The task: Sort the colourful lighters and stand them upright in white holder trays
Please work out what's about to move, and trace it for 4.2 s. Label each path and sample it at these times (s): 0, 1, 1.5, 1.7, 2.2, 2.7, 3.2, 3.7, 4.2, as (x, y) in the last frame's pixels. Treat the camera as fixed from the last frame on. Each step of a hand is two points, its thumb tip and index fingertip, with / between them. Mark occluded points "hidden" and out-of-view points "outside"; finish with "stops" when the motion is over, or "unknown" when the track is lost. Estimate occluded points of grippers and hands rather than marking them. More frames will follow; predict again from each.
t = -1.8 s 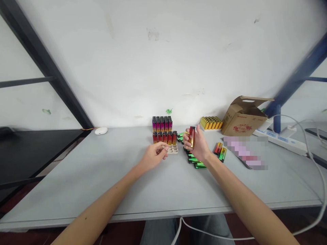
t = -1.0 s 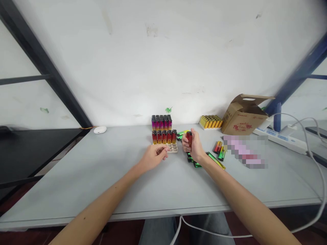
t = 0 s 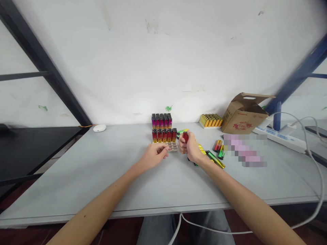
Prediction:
red and gold lighter: (185, 138) (185, 141) (180, 142) (179, 141) (167, 141) (156, 140) stops
left hand: (168, 149)/(169, 154) (167, 147)/(167, 152) (162, 142)/(164, 145) (160, 141)/(161, 145) (148, 133)/(149, 136) (148, 137)/(150, 133) (148, 135)/(150, 133) (149, 139)/(151, 138) (149, 138)/(151, 138)
right hand: (185, 130)/(185, 141) (185, 130)/(185, 144) (181, 133)/(177, 143) (179, 133)/(175, 140) (166, 142)/(162, 138) (158, 141)/(155, 136) (164, 136)/(160, 126) (200, 134)/(203, 132) (202, 129)/(199, 124)

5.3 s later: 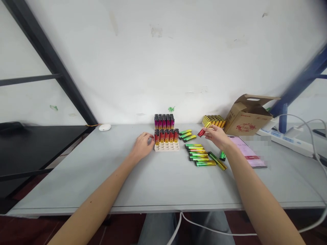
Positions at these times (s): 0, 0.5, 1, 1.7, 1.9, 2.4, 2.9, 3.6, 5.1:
red and gold lighter: (204, 130) (198, 132) (197, 132) (198, 135) (199, 134) (200, 132) (198, 134) (181, 135) (162, 137)
right hand: (202, 128)/(205, 128) (195, 130)/(193, 128) (193, 130)/(193, 135) (197, 127)/(199, 138) (198, 126)/(200, 137) (199, 125)/(199, 135) (197, 126)/(197, 138) (180, 135)/(178, 132) (193, 124)/(187, 121)

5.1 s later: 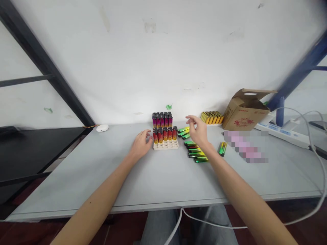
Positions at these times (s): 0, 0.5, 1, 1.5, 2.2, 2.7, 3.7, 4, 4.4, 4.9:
red and gold lighter: hidden (195, 147) (195, 147) (194, 144) (192, 126) (194, 127) (166, 139) (150, 134) (152, 137) (154, 141)
green and gold lighter: hidden (198, 141) (202, 135) (202, 136) stops
left hand: (151, 137)/(151, 132) (151, 138)/(151, 133) (150, 137)/(150, 132) (150, 137)/(151, 134) (150, 137)/(149, 128) (149, 135)/(148, 127) (169, 143)/(167, 147) (156, 132)/(156, 132) (150, 129)/(155, 137) (153, 135)/(154, 139)
right hand: (191, 121)/(185, 118) (189, 144)/(189, 139) (197, 138)/(197, 136) (193, 149)/(193, 147) (191, 124)/(190, 125) (192, 121)/(188, 124) (175, 139)/(171, 133) (189, 123)/(185, 126) stops

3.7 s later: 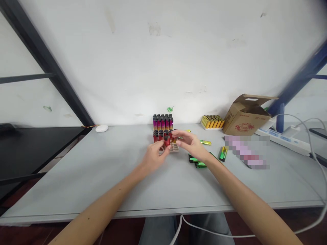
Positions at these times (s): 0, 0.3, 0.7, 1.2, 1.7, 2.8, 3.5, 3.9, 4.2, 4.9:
red and gold lighter: (167, 142) (151, 136) (153, 139) (154, 143) (156, 144) (168, 144) (189, 133) (188, 135) (185, 135) (167, 139)
left hand: (169, 146)/(168, 150) (157, 134)/(157, 134) (151, 131)/(155, 139) (153, 137)/(154, 142) (155, 138)/(157, 143) (171, 145)/(175, 146) (170, 144)/(176, 148) (156, 134)/(160, 138) (153, 136)/(153, 133) (158, 142)/(156, 131)
right hand: (177, 142)/(172, 135) (191, 126)/(186, 129) (191, 127)/(185, 131) (191, 126)/(185, 132) (191, 127)/(185, 132) (180, 135)/(177, 140) (187, 128)/(184, 130) (187, 128)/(181, 128) (183, 133)/(177, 131) (168, 143)/(166, 136)

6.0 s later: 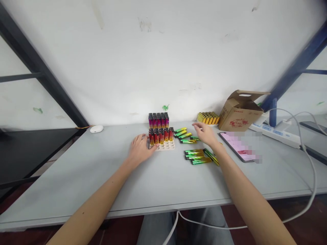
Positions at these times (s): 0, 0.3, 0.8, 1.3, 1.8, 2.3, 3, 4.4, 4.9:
green and gold lighter: (189, 141) (189, 141) (187, 140) (193, 124) (204, 121) (180, 134) (158, 140) (152, 143) (153, 144)
left hand: (156, 144)/(150, 138) (159, 148)/(151, 138) (159, 148)/(151, 140) (159, 148)/(151, 140) (152, 139)/(145, 144) (167, 149)/(167, 143) (163, 143)/(162, 146) (152, 134)/(155, 143) (153, 139)/(155, 143)
right hand: (197, 124)/(193, 123) (189, 141)/(188, 136) (186, 143)/(187, 140) (193, 123)/(190, 123) (205, 116)/(203, 118) (180, 135)/(184, 132) (189, 123)/(185, 128) (187, 125)/(185, 130) (187, 126)/(185, 130)

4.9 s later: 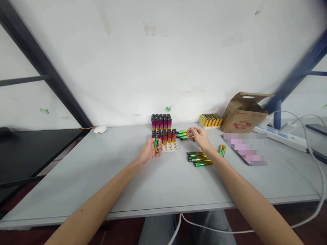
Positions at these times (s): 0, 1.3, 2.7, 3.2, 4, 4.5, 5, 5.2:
green and gold lighter: (156, 146) (159, 144) (174, 138) (170, 138) stops
green and gold lighter: (186, 137) (186, 137) (186, 137) (186, 137) (186, 137) (186, 138) (189, 131) (198, 128)
left hand: (156, 140)/(158, 144) (158, 139)/(163, 142) (167, 147)/(167, 150) (153, 137)/(155, 140) (152, 138)/(149, 131) (155, 140)/(153, 134) stops
right hand: (189, 127)/(188, 132) (193, 125)/(191, 128) (176, 136)/(175, 134) (173, 138)/(171, 136) (186, 131)/(182, 127) (186, 139)/(184, 138) (186, 132)/(186, 127) (196, 122)/(193, 123)

